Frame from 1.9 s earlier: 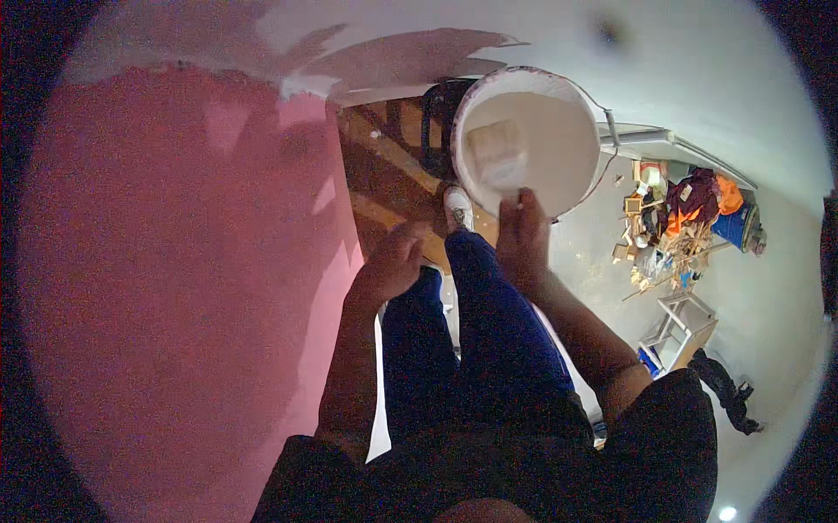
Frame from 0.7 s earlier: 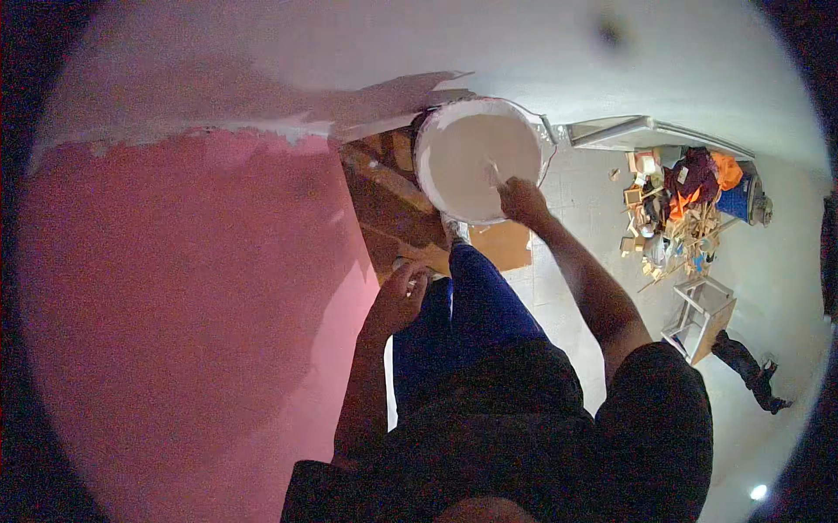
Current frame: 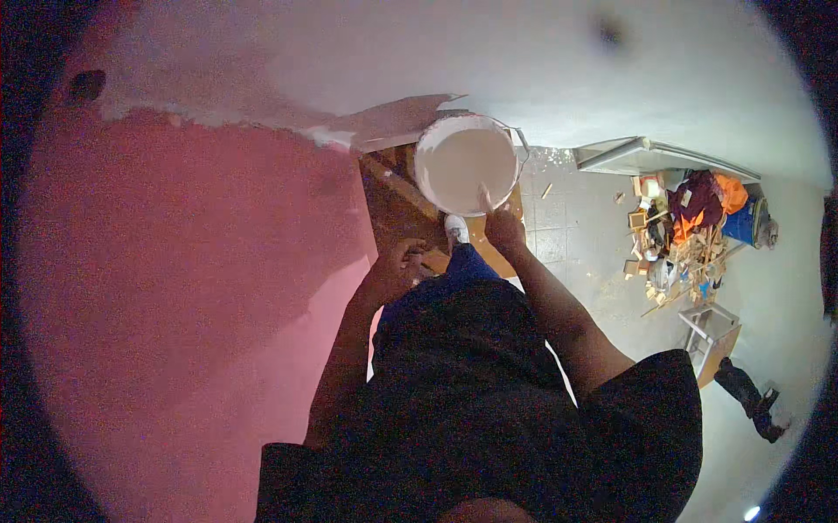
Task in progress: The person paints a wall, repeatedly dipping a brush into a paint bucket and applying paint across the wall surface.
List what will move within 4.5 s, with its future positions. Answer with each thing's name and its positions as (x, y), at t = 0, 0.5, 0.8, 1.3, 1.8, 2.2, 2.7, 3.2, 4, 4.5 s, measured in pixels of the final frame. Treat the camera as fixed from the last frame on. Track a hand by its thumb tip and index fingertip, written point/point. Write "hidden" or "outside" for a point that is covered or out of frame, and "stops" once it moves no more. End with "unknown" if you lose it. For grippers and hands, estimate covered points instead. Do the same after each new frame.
wide paintbrush coated in white paint: (486, 197) (474, 182) (487, 192) (489, 182) (461, 150) (412, 126) (383, 107) (377, 80) outside hidden
left hand: (420, 257)/(421, 245) (426, 245)/(424, 233) (434, 235)/(435, 225) (433, 231)/(433, 219) (435, 206)/(433, 199) (417, 174)/(417, 177) (386, 140)/(389, 141) (385, 118)/(382, 116) unknown
right hand: (486, 217)/(494, 218) (481, 211)/(483, 212) (488, 212)/(489, 211) (497, 208)/(500, 209) (462, 182)/(470, 189) (419, 210)/(431, 180) (424, 176)/(414, 142) (397, 134)/(386, 113) outside unknown

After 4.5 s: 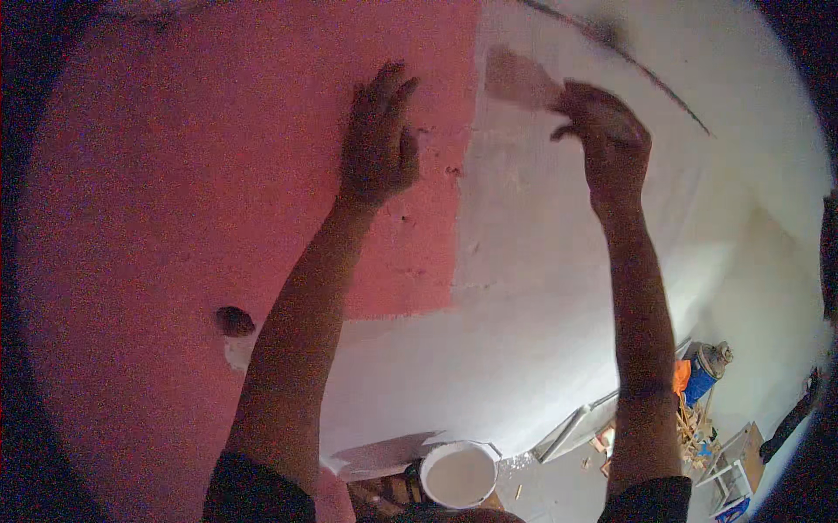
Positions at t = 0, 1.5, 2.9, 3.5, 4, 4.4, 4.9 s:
wide paintbrush coated in white paint: (534, 86) (462, 67) (455, 202) (456, 175) (457, 212) (464, 192) (446, 281)
left hand: (410, 131)/(415, 82) (393, 134)/(397, 86) (397, 176)/(407, 141) (391, 180)/(398, 140) (397, 179)/(409, 144) (397, 194)/(409, 157) (388, 244)/(400, 212)
right hand: (573, 103)/(572, 86) (482, 94)/(475, 73) (480, 203)/(475, 199) (472, 220)/(463, 202) (490, 215)/(474, 212) (473, 237)/(471, 210) (469, 280)/(465, 279)

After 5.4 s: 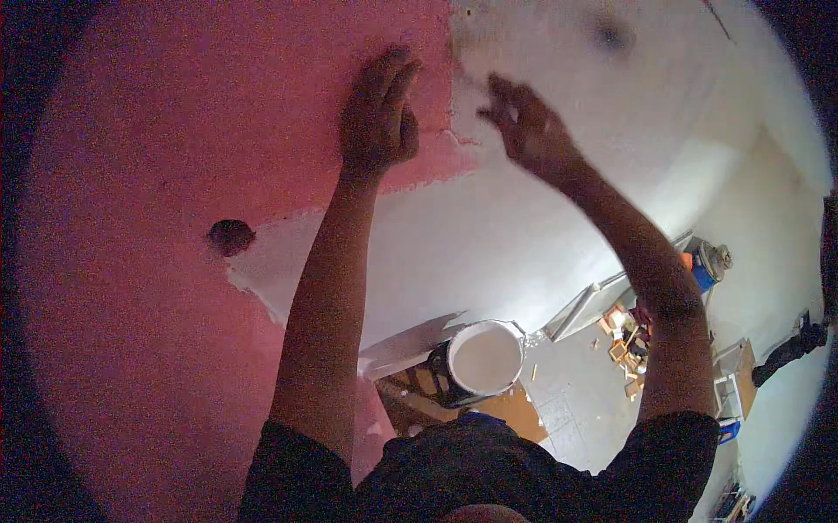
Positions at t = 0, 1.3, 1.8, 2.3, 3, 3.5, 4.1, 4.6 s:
wide paintbrush coated in white paint: (474, 76) (469, 226) (494, 80) (474, 184) (480, 161) outside (474, 110) outside
left hand: (402, 106)/(417, 64) (408, 115)/(419, 73) (402, 112)/(414, 72) (403, 119)/(416, 76) (409, 119)/(420, 76) (411, 123)/(420, 75) (404, 91)/(407, 53) outside
right hand: (497, 118)/(486, 106) (492, 238)/(483, 237) (519, 106)/(509, 95) (506, 202)/(497, 205) (498, 198)/(486, 187) outside (504, 138)/(497, 133) outside

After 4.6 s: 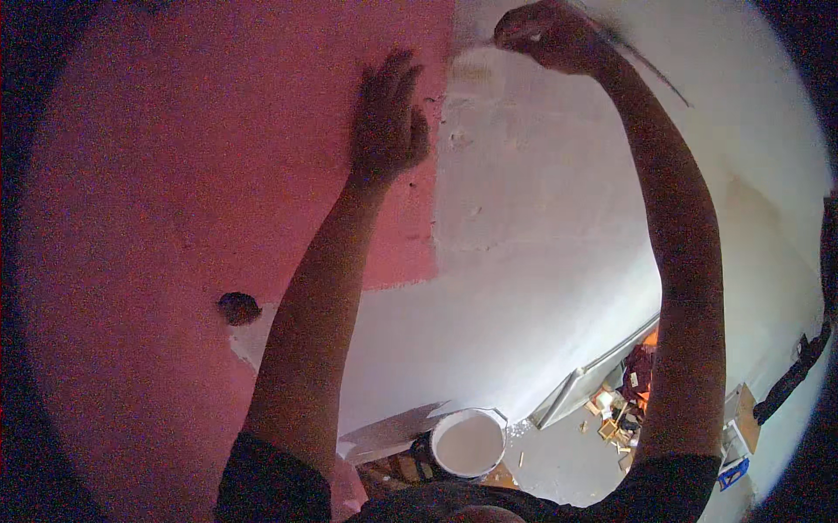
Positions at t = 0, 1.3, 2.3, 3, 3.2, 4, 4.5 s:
wide paintbrush coated in white paint: (477, 56) (482, 89) hidden (460, 267) (464, 192) (457, 285) (462, 201)
left hand: (418, 110)/(421, 68) (417, 128)/(425, 92) (408, 172)/(415, 135) (406, 244)/(412, 215) stops
right hand: (512, 42)/(504, 42) (508, 76)/(501, 75) (531, 94)/(525, 95) (492, 278)/(481, 278) (497, 201)/(488, 198) (489, 301)/(479, 302) (471, 254)/(466, 240)

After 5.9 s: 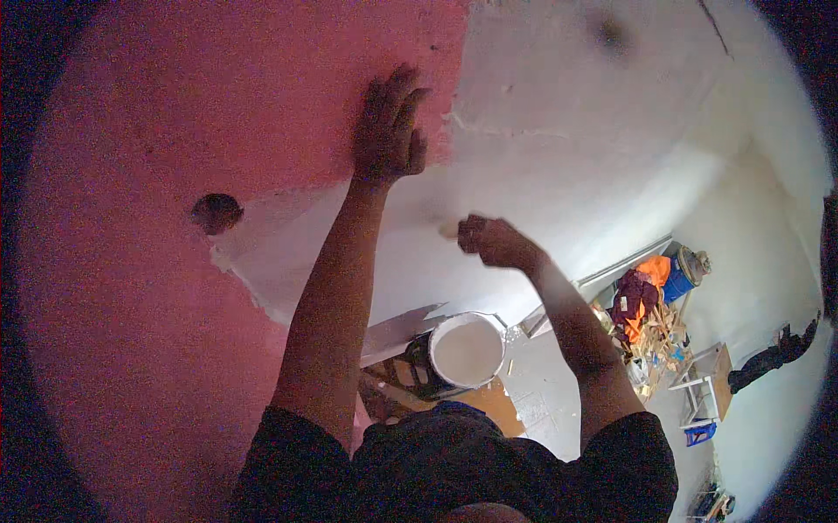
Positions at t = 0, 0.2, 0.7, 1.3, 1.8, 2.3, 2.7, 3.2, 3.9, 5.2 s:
wide paintbrush coated in white paint: (453, 230) (472, 104) (464, 187) outside (473, 151) (520, 9) (533, 66) (542, 131) (457, 367) (446, 364)
left hand: (423, 125)/(426, 90) (419, 128)/(423, 94) (420, 127)/(425, 91) (425, 125)/(432, 89) (427, 123)/(432, 86) (434, 129)/(438, 91) (430, 129)/(436, 94) (391, 195)/(401, 170) (445, 389)/(435, 388) (439, 388)/(435, 386)
right hand: (481, 245)/(468, 241) (515, 136)/(506, 131) (468, 230)/(464, 225) (567, 25)/(547, 10) (497, 196)/(487, 187) (560, 39)/(545, 24) unknown

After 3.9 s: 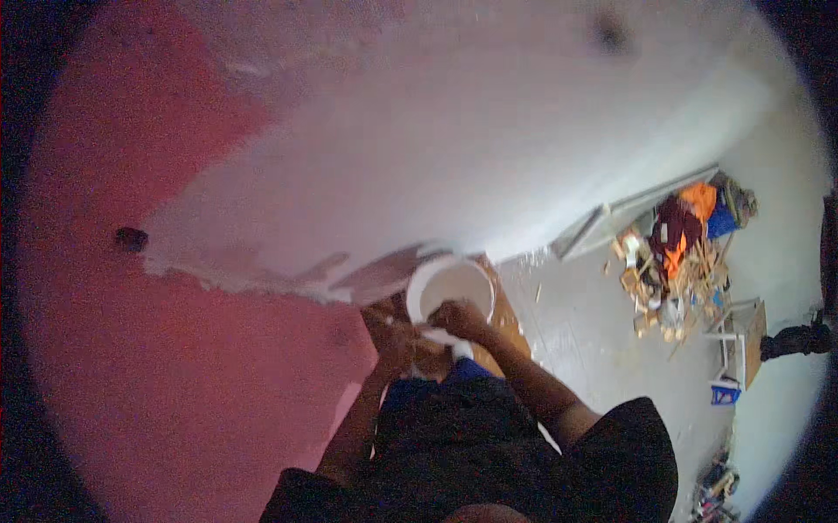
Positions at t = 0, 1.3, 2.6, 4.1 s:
wide paintbrush coated in white paint: (426, 326) (440, 306) (470, 315) (443, 294)
left hand: (418, 346)/(412, 343) (408, 347)/(407, 343) (418, 349)/(423, 346) (428, 329)/(425, 327)
right hand: (430, 324)/(428, 322) (450, 303)/(444, 303) (484, 329)/(482, 323) (454, 322)/(451, 323)

